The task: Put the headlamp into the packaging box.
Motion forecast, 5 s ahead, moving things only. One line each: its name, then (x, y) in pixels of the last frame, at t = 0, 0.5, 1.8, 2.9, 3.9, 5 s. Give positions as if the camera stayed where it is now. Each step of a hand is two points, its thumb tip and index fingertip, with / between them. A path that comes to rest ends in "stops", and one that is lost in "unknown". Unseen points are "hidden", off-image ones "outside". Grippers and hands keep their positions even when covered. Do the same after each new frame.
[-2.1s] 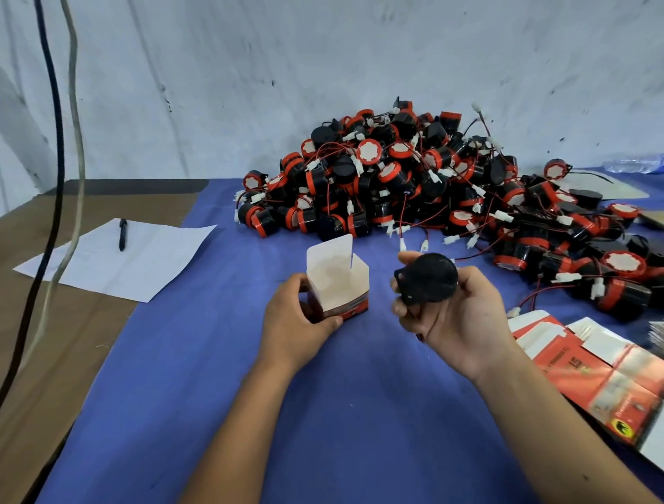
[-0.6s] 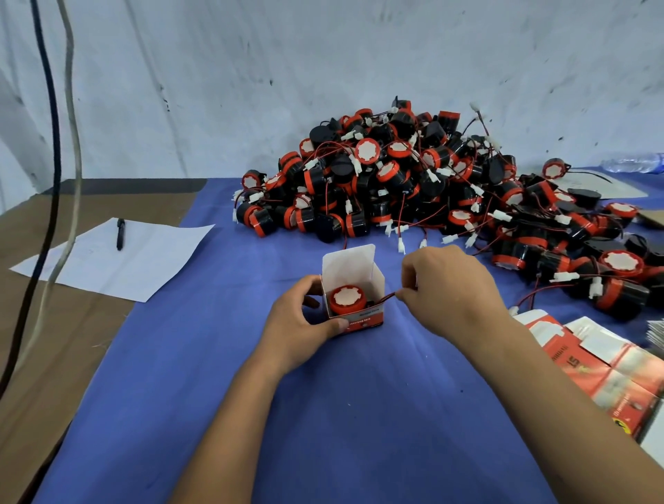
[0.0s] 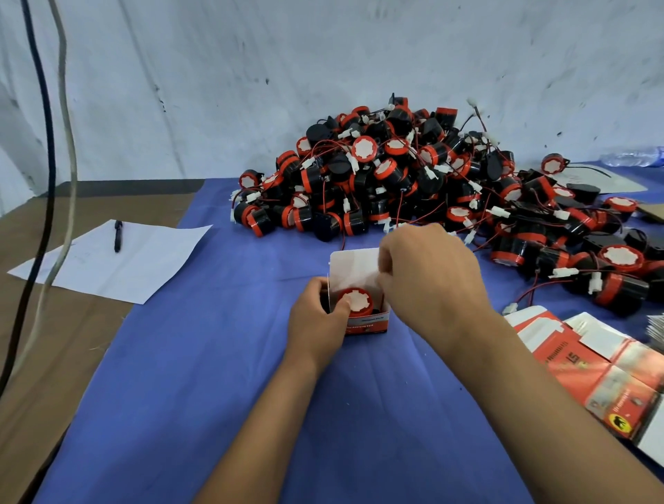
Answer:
red and white packaging box: (359, 297) (355, 295) (359, 295) (353, 278) (347, 282) (357, 298)
left hand: (347, 293)/(343, 291) (353, 293)/(347, 289) (352, 294)/(345, 291) (354, 306)/(348, 299) (357, 310)/(349, 304) (353, 304)/(355, 314)
right hand: (393, 268)/(388, 268) (376, 293)/(374, 300) (396, 294)/(397, 314) (370, 289)/(363, 292) (356, 294)/(342, 288) (343, 262)/(351, 259)

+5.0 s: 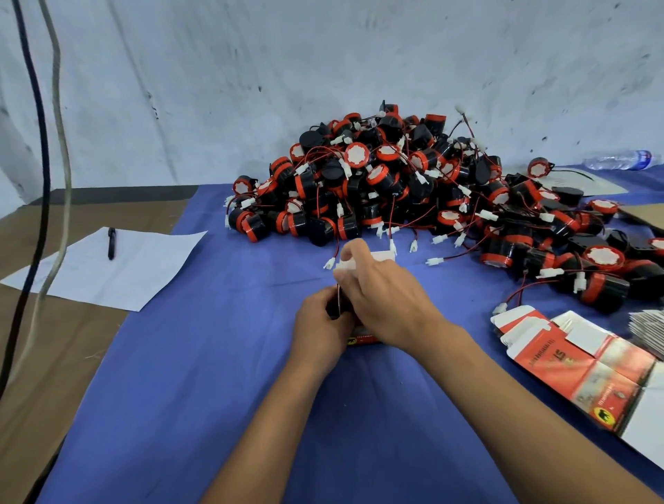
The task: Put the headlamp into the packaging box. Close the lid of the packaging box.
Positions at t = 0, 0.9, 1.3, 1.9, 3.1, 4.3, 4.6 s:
red and white packaging box: (353, 301) (351, 296) (352, 298) (354, 295) (367, 330) (363, 325) (361, 324)
left hand: (348, 308)/(350, 317) (363, 342)/(364, 319) (365, 337)/(362, 308) (367, 336)/(364, 306) (349, 320)/(362, 305) (363, 337)/(357, 315) (358, 345)/(354, 293)
right hand: (339, 266)/(346, 263) (349, 305)/(345, 314) (365, 318)/(362, 329) (357, 311)/(354, 329) (386, 318)/(375, 311) (361, 343)/(361, 313) (375, 301)/(360, 298)

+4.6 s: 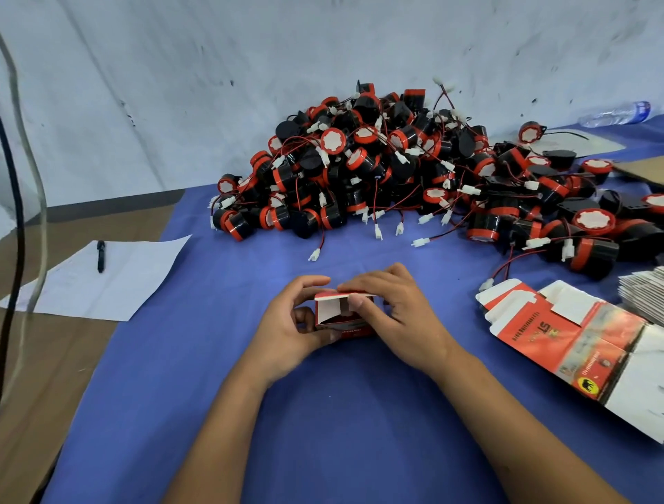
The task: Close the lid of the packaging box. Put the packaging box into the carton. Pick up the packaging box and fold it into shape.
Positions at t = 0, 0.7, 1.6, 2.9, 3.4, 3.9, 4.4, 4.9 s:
red and white packaging box: (573, 343) (573, 343) (573, 343) (551, 330) (501, 251) (349, 301) (329, 314) (313, 302)
left hand: (341, 335)/(333, 283) (335, 315)/(326, 310) (340, 322)/(336, 309) (518, 313)/(495, 305) (432, 221)/(474, 241) (319, 253)/(349, 278) (317, 265)/(330, 302) (271, 263)/(320, 300)
right hand: (351, 290)/(338, 288) (356, 308)/(338, 292) (360, 328)/(349, 308) (568, 394)/(581, 311) (484, 290)/(521, 208) (343, 267)/(319, 291) (349, 293)/(325, 272) (307, 350)/(311, 257)

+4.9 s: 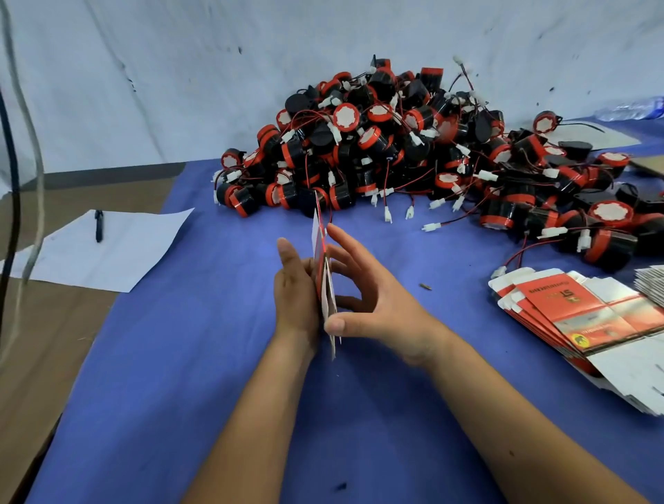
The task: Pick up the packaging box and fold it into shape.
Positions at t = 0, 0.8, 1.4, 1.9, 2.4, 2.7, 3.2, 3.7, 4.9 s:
red and white packaging box: (325, 281) (343, 289) (363, 274) (341, 267) (359, 270) (346, 276) (330, 263) (351, 261) (395, 258)
left hand: (283, 238)/(332, 279) (324, 243)/(352, 271) (331, 243)/(340, 236) (339, 261)/(338, 251) (328, 235)/(347, 225) (311, 229)/(338, 240) (313, 241)/(315, 234) (326, 246)/(340, 217) (352, 292)/(360, 223)
right hand: (321, 327)/(326, 233) (324, 320)/(363, 216) (358, 270)/(371, 252) (351, 266)/(355, 225) (369, 253)/(359, 232) (355, 260)/(335, 244) (332, 272)/(337, 240) (342, 264)/(354, 262) (383, 247)/(380, 238)

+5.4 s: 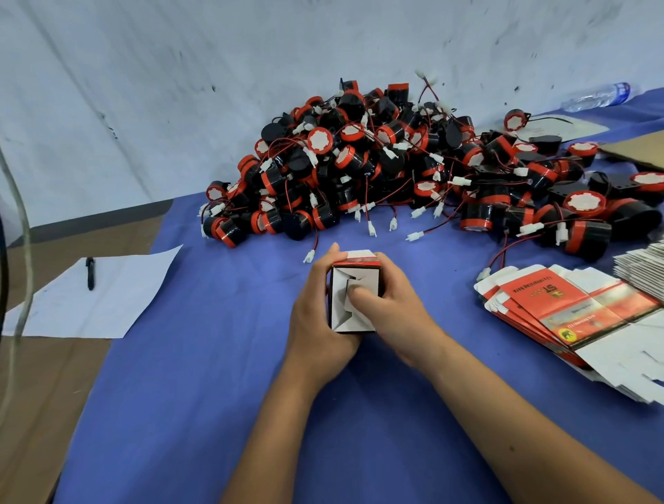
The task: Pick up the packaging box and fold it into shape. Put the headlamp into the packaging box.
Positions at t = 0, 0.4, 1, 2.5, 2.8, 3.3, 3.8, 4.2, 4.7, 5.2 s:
red and white packaging box: (355, 294) (342, 291) (360, 268) (317, 277) (315, 282) (302, 286) (314, 295) (319, 300) (322, 300) (320, 304)
black and red headlamp: (477, 217) (477, 217) (477, 217) (377, 271) (377, 287) (354, 309) (340, 262) (315, 282) (314, 291) (320, 299)
left hand: (361, 317)/(343, 249) (353, 305)/(339, 247) (362, 280)/(348, 279) (317, 291)/(304, 301) (314, 296)/(302, 307) (283, 295)/(282, 292) (296, 298)/(303, 284) (304, 301)/(318, 289) (297, 306)/(315, 287) (303, 322)/(321, 283)
right hand: (354, 292)/(343, 268) (346, 297)/(335, 270) (395, 289)/(371, 276) (355, 292)/(368, 262) (349, 292)/(379, 269) (356, 335)/(355, 299) (319, 289)/(339, 240) (319, 310)/(310, 259) (314, 293)/(322, 282) (332, 314)/(312, 285)

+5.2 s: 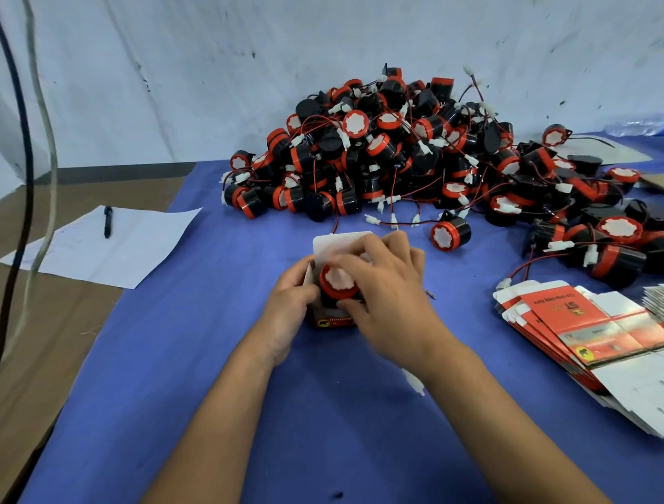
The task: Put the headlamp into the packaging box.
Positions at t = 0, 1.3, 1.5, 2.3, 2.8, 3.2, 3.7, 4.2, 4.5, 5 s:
red and white packaging box: (336, 287) (349, 272) (352, 269) (356, 271) (360, 277) (359, 266) (356, 259) (351, 278) (353, 277) (356, 270)
black and red headlamp: (338, 282) hidden hidden hidden (365, 288) hidden hidden hidden hidden hidden
left hand: (318, 301)/(340, 266) (356, 277)/(344, 288) (354, 279)/(348, 288) (356, 278)/(349, 286) (359, 280)/(355, 280) (350, 288)/(351, 291) (342, 295)/(345, 298) (348, 291)/(345, 300) (358, 278)/(354, 300) (364, 310)/(357, 291)
right hand: (348, 298)/(333, 266) (374, 284)/(365, 290) (372, 284)/(359, 287) (368, 289)/(337, 283) (389, 277)/(374, 277) (349, 276)/(344, 285) (350, 265)/(344, 290) (318, 244)/(344, 286) (344, 246)/(347, 278) (350, 289)/(350, 303)

